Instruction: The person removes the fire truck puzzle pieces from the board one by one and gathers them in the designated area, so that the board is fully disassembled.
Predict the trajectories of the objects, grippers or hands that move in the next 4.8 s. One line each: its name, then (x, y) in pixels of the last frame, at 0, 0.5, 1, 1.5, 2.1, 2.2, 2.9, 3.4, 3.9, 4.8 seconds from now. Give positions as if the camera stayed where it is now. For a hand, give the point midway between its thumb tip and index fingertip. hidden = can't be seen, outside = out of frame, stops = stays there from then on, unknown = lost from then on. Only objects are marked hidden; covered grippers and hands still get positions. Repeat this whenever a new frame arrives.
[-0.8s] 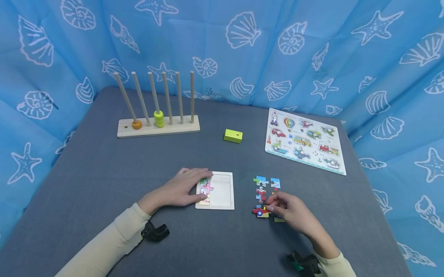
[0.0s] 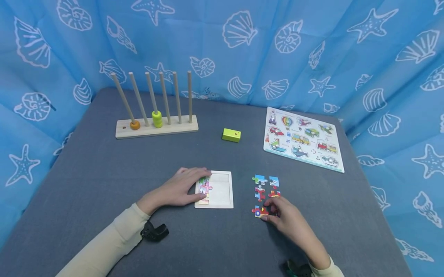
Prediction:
blue and green corner jigsaw piece: (204, 180) (204, 180) (204, 180) (204, 180) (203, 177) (203, 178) (203, 177) (203, 177) (203, 177) (247, 178)
right hand: (268, 213) (267, 210) (237, 188) (212, 181) (211, 182) (212, 180) (213, 182) (213, 179) (212, 178) (253, 178)

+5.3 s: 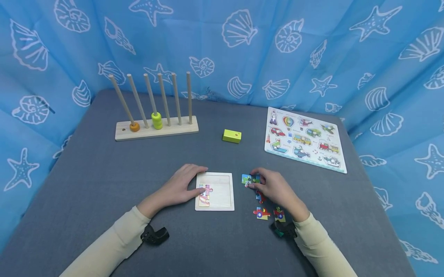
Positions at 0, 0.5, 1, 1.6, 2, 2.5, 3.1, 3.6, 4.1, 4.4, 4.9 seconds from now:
red jigsaw piece with truck window: (206, 190) (206, 190) (206, 190) (206, 190) (206, 190) (205, 190) (205, 191) (204, 191) (222, 184) (243, 188) (247, 193)
right hand: (254, 181) (254, 181) (257, 171) (214, 193) (211, 193) (212, 192) (212, 189) (211, 186) (229, 180) (251, 185) (255, 190)

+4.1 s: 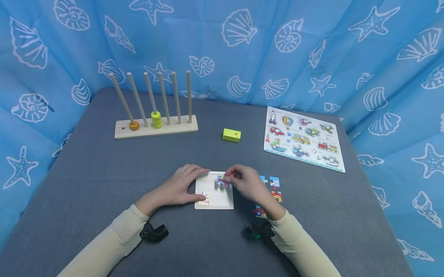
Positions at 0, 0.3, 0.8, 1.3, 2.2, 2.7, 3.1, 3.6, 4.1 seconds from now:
red jigsaw piece with truck window: (221, 182) (242, 187) (247, 191) stops
red and yellow corner jigsaw piece with truck bumper: (204, 202) (204, 202) (204, 202) (204, 202) (204, 202) (204, 202) (205, 198) (218, 192) (248, 207)
right hand: (229, 179) (250, 183) (255, 189) (255, 193) (220, 200) (209, 201) (211, 197) (228, 189) (255, 201)

